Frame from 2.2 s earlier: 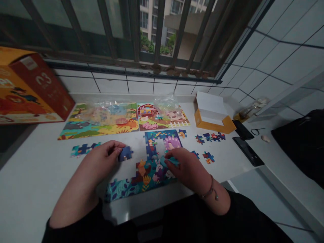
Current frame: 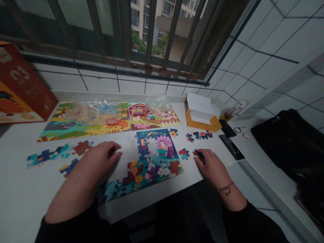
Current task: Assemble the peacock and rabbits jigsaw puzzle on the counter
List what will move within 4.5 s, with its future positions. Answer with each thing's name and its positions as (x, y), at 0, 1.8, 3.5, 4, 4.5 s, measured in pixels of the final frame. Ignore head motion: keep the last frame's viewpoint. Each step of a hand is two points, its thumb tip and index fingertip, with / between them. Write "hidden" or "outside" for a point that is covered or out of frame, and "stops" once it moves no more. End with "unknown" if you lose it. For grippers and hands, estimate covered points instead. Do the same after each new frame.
dark blue edge puzzle piece: (112, 151) (113, 144) (107, 148) stops
navy and teal puzzle piece: (40, 158) (40, 158) hidden (31, 166) (44, 164)
light teal puzzle piece: (62, 152) (62, 152) (62, 152) (39, 166) (56, 169)
left hand: (119, 151)/(118, 150) (117, 147)/(112, 155) unknown

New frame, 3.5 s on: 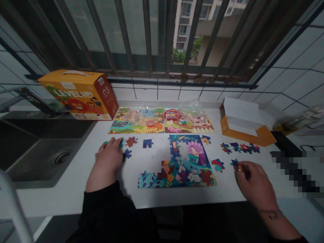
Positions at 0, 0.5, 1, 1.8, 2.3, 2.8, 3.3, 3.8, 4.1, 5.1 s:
navy and teal puzzle piece: hidden (107, 147) (112, 147) (119, 151) (125, 156) (147, 153) (173, 149) (182, 139) (182, 140) (176, 148)
light teal puzzle piece: (122, 144) (116, 148) (122, 151) (127, 162) (128, 162) (148, 156) (169, 150) (165, 144) (166, 144) (171, 149)
right hand: (238, 170)/(238, 166) (238, 170)/(237, 167) (237, 169)/(238, 167) (237, 169)/(238, 167) (237, 169)/(238, 166) (238, 168)/(237, 165) (179, 153)/(176, 144) (180, 137)/(182, 136) (180, 136)/(183, 136) (176, 149)/(174, 148)

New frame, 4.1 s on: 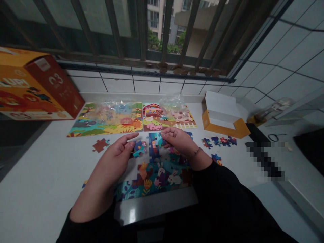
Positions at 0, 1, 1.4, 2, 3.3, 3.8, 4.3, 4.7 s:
navy and teal puzzle piece: (160, 140) (153, 150) (152, 151) (162, 141) (156, 151) (164, 143) (165, 148) (165, 148)
light teal puzzle piece: (139, 148) (144, 154) (145, 156) (146, 159) (152, 156) (150, 158) (157, 156) (159, 154)
left hand: (137, 141)/(138, 137) (147, 146)/(146, 150) (148, 149)/(148, 154) (147, 152)/(144, 155) (154, 153)/(152, 150) (151, 152)/(148, 154) (152, 161)/(152, 163) (150, 161)/(152, 162)
right hand: (158, 136)/(163, 136) (154, 151)/(152, 150) (150, 157)/(155, 156) (164, 142)/(164, 140) (154, 159)/(151, 149) (163, 140)/(169, 140) (165, 144)/(168, 140) (166, 153)/(169, 151)

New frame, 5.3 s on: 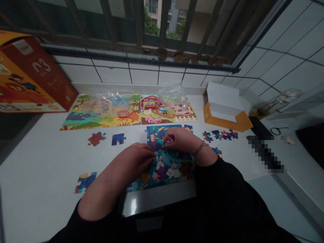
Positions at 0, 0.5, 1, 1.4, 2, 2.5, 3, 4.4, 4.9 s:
light teal puzzle piece: (157, 148) (164, 151) stops
red and navy animal puzzle piece: (226, 135) (226, 135) (226, 135) (226, 135) (226, 135) (226, 135) (226, 134) (148, 164) (151, 165)
left hand: (151, 158)/(156, 159) (161, 188)/(171, 161) (162, 179)/(172, 161) (173, 172)/(177, 162) (144, 163)/(139, 162) (152, 167)/(157, 164) (137, 150)/(136, 148) (98, 148)/(99, 149) (89, 160)/(85, 157)
right hand: (164, 148)/(165, 144) (194, 112)/(192, 119) (190, 179)/(185, 167) (187, 181)/(184, 164) (206, 140)/(209, 136) (206, 140)/(209, 134) (221, 138)/(222, 133) (150, 172)/(150, 166) (158, 174)/(155, 164)

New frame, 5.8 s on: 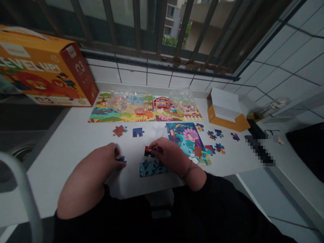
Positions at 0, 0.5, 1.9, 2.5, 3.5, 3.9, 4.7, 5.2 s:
blue puzzle piece with orange patch: (120, 160) (128, 146) (135, 142) (134, 143) (135, 142) (134, 143) (127, 144) (128, 144)
red and teal puzzle piece: (210, 150) hidden (154, 144) (151, 148) (145, 156) stops
red and navy animal puzzle piece: (149, 151) (186, 145) hidden hidden (184, 147) stops
left hand: (120, 163)/(115, 158) (128, 149)/(125, 148) (134, 146)/(133, 142) (134, 147)/(133, 141) (134, 147)/(133, 142) (134, 147)/(133, 142) (119, 141)/(118, 147) (119, 140)/(118, 146)
right hand: (150, 152)/(149, 152) (187, 146)/(186, 144) (153, 153)/(150, 142) (151, 149)/(149, 145) (142, 158)/(142, 152) (201, 153)/(196, 146) (203, 155)/(199, 150) (226, 147)/(221, 144)

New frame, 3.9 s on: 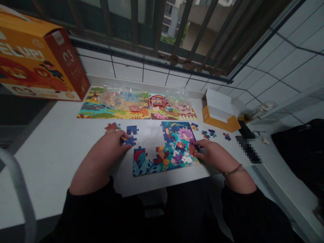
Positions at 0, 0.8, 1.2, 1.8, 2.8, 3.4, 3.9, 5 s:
blue puzzle piece with orange patch: (130, 141) (119, 143) (119, 143) (119, 142) (119, 142) (122, 137) hidden hidden
red and navy animal puzzle piece: (180, 146) (180, 146) (180, 146) (180, 147) (181, 149) (142, 140) (139, 141) (139, 142)
left hand: (129, 145)/(128, 140) (113, 139)/(112, 145) (114, 138)/(112, 144) (115, 138)/(112, 142) (114, 137)/(111, 141) (126, 140)/(127, 139) (137, 138)/(142, 135) (137, 143)/(134, 139)
right hand: (196, 152)/(192, 146) (198, 154)/(194, 149) (220, 147)/(216, 144) (183, 154)/(182, 146) (185, 156)/(185, 142) (147, 146)/(145, 143) (142, 146)/(140, 145) (225, 135)/(226, 139)

